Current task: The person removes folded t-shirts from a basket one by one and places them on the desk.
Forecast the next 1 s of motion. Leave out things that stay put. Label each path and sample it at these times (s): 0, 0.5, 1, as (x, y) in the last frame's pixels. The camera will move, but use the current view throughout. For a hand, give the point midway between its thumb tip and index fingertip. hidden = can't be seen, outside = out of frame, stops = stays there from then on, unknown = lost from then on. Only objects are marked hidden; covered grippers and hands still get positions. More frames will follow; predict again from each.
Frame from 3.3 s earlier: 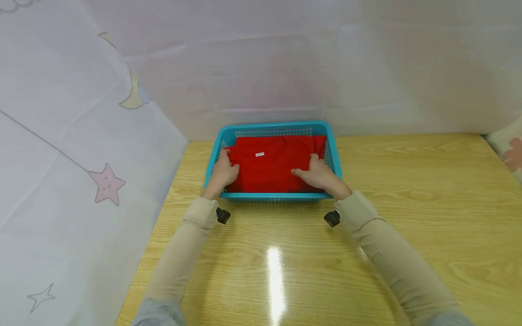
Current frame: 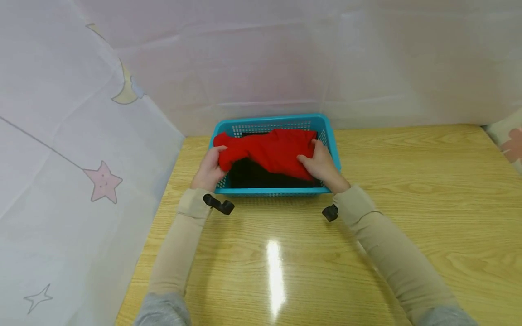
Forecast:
right hand: (312, 147) (310, 154) (306, 157)

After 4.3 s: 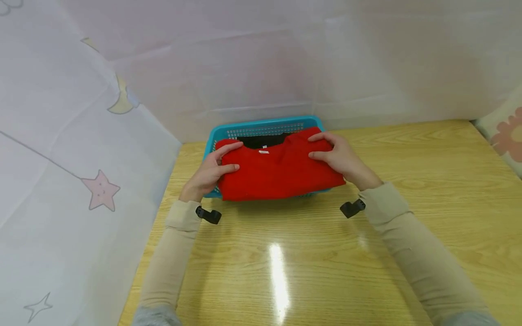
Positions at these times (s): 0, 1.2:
folded red t-shirt with white label: (278, 169) (314, 157)
left hand: (247, 154) (275, 147)
right hand: (315, 146) (354, 136)

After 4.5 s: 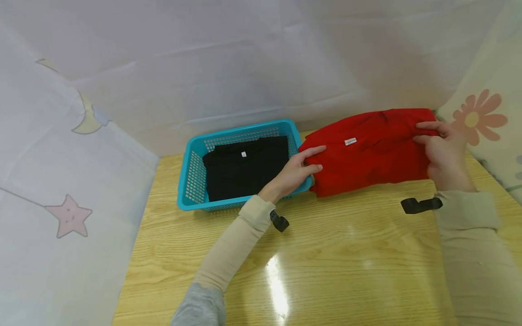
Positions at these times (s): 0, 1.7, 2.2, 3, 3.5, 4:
folded red t-shirt with white label: (369, 152) (364, 164) stops
left hand: (331, 156) (333, 165) (329, 162) (323, 160) (320, 158) (312, 155)
right hand: (420, 126) (398, 138) (396, 138) (401, 136) (398, 133) (378, 130)

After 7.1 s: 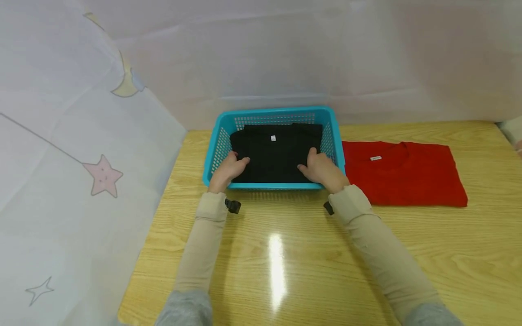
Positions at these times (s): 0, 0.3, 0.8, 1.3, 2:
right hand: (312, 158) (311, 158) (312, 153) (314, 145) (301, 155)

